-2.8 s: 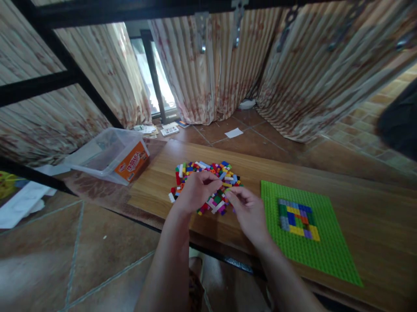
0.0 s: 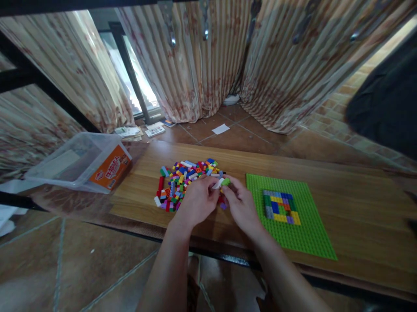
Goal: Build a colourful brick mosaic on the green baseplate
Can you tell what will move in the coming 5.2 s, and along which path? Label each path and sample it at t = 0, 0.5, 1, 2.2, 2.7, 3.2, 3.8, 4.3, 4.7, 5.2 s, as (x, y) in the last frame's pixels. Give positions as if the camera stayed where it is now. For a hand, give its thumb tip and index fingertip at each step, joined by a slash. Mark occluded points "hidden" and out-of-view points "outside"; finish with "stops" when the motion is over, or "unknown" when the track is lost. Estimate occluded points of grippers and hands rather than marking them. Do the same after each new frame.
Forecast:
long white brick: (219, 183) (222, 186) (206, 184) (203, 191) (203, 191) hidden hidden hidden hidden hidden
long light blue brick: hidden hidden hidden hidden (186, 175) (233, 189) (236, 191) (232, 188) (233, 187) (230, 189)
dark green brick: hidden hidden hidden hidden (182, 176) (228, 190) (228, 190) (229, 190) (228, 187) hidden
left hand: (215, 189)/(222, 189) (219, 190)/(225, 193) (205, 187)/(207, 191) (167, 179)/(166, 169) (185, 183)/(186, 166) (230, 199)/(235, 177) (236, 183)/(236, 191) (226, 182)/(230, 191) (225, 185)/(226, 189) (231, 185)/(230, 191)
right hand: (223, 187)/(219, 177) (225, 183)/(220, 180) (218, 190)/(218, 181) (218, 192)/(219, 188) (222, 188)/(220, 185) (234, 186)/(230, 182) (234, 187)/(234, 182) (231, 185)/(231, 183) (233, 183)/(231, 183) (229, 184)/(228, 183)

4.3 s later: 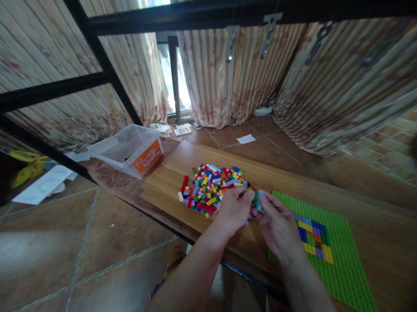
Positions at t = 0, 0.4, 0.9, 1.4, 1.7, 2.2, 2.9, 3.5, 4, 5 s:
long light blue brick: (259, 200) (261, 199) (256, 200) (270, 198) (294, 184) hidden hidden (251, 186) stops
small black brick: hidden hidden hidden hidden hidden hidden hidden (262, 191) (328, 225) (329, 241)
left hand: (253, 192)/(255, 202) (252, 195)/(253, 199) (258, 196)/(256, 202) (247, 191)/(249, 194) (235, 192)/(242, 190) (231, 190)/(238, 192) (224, 183)/(231, 183) (237, 182)/(240, 182) (329, 224)/(323, 230) (316, 221)/(313, 232)
right hand: (260, 196)/(258, 194) (262, 195)/(260, 195) (257, 195)/(255, 194) (270, 193)/(270, 191) (292, 180)/(291, 180) (251, 179)/(249, 179) (250, 184)/(244, 182) (263, 195)/(260, 191) (330, 234)/(328, 227) (336, 242)/(328, 242)

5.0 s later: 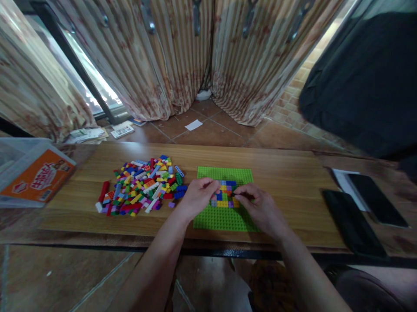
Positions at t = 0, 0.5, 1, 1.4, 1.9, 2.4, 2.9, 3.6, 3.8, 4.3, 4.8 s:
left hand: (220, 184)/(221, 194) (218, 186)/(220, 193) (218, 190)/(223, 195) (219, 193)/(223, 195) (218, 194)/(222, 195) (211, 189)/(215, 192) (160, 183)/(168, 180) (166, 187)/(175, 184) (169, 188)/(176, 184) (170, 181)/(174, 181) (207, 185)/(207, 183)
right hand: (236, 194)/(234, 197) (233, 197)/(229, 198) (233, 196)/(231, 198) (232, 196)/(229, 199) (232, 196)/(233, 196) (231, 195)/(233, 196) (229, 187)/(231, 189) (224, 187)/(225, 190) (224, 188)/(224, 190) (223, 186)/(224, 190) (220, 189)/(217, 186)

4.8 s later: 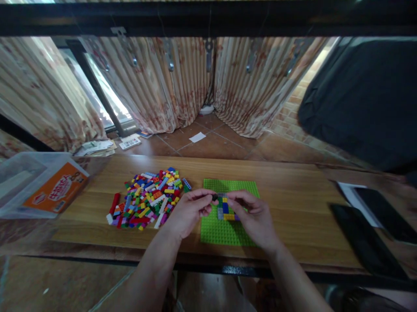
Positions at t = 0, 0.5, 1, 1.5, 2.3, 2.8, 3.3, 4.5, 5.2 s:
small dark brick: (214, 198) (232, 201) hidden hidden hidden hidden hidden hidden hidden
left hand: (216, 198)/(215, 196) (232, 205)/(236, 206) (221, 202)/(226, 203) (224, 203)/(228, 205) (230, 206)/(228, 202) (224, 202)/(226, 201) (208, 191)/(211, 191) (164, 178)/(167, 177) (101, 192)/(101, 191)
right hand: (229, 202)/(225, 199) (235, 204)/(230, 206) (240, 212)/(238, 214) (241, 212)/(238, 214) (244, 208)/(241, 211) (239, 209)/(241, 213) (242, 202)/(245, 209) (202, 208)/(199, 196) (192, 203)/(196, 200)

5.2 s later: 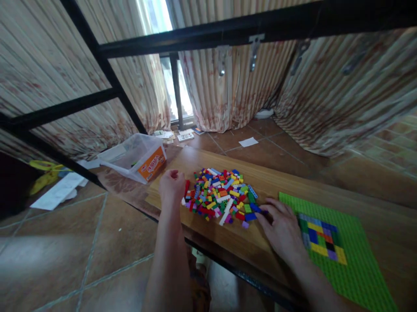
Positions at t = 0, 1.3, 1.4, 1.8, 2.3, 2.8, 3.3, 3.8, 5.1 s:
small red brick: hidden hidden hidden hidden (263, 203) (277, 203) (275, 205) (271, 205) (282, 215)
small light purple brick: hidden hidden hidden hidden (269, 201) (283, 205) (280, 206) (276, 203) (286, 211)
left hand: (182, 174)/(180, 172) (192, 212)/(194, 206) (193, 210)/(194, 205) (209, 204)/(208, 199) (269, 212)/(268, 204) (281, 207)/(281, 206) (278, 208)/(279, 210) (276, 208)/(276, 211) (284, 206)/(282, 217)
right hand: (258, 212)/(259, 209) (261, 212)/(261, 208) (261, 212)/(260, 208) (264, 208)/(263, 203) (266, 205)/(265, 199) (277, 209)/(278, 201) (279, 208)/(276, 202) (277, 208)/(271, 202) (294, 204)/(278, 210)

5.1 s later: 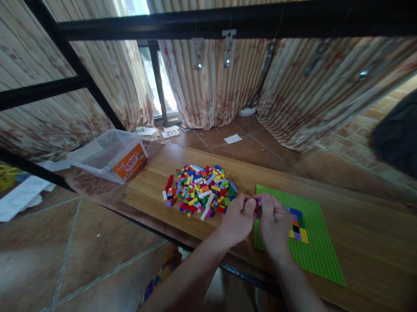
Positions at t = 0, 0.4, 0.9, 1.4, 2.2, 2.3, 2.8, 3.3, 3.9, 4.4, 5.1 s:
small red brick: (256, 205) (245, 193) (206, 173) (201, 173) (202, 174) (204, 173) hidden hidden hidden hidden hidden
small light purple brick: (259, 202) (256, 198) (234, 195) (229, 191) (226, 216) (225, 216) hidden hidden hidden hidden hidden
small purple brick: (169, 204) (169, 204) (169, 204) (169, 204) (169, 204) (169, 204) (169, 204) (169, 204) hidden hidden (234, 205)
left hand: (258, 198)/(256, 208) (246, 187)/(244, 198) (207, 168)/(206, 177) (199, 171)/(201, 179) (202, 168)/(203, 180) (203, 168)/(204, 181) (217, 187)/(219, 196) (214, 180)/(212, 184) (174, 208)/(169, 209) (197, 205)/(199, 204) (235, 210)/(237, 212)
right hand: (265, 195)/(253, 201) (261, 190)/(251, 198) (235, 189)/(228, 196) (230, 191)/(225, 191) (224, 219)/(222, 216) (223, 218)/(221, 217) (232, 212)/(230, 210) (235, 214)/(234, 210) (221, 225)/(220, 224) (228, 213)/(224, 210) (241, 204)/(232, 208)

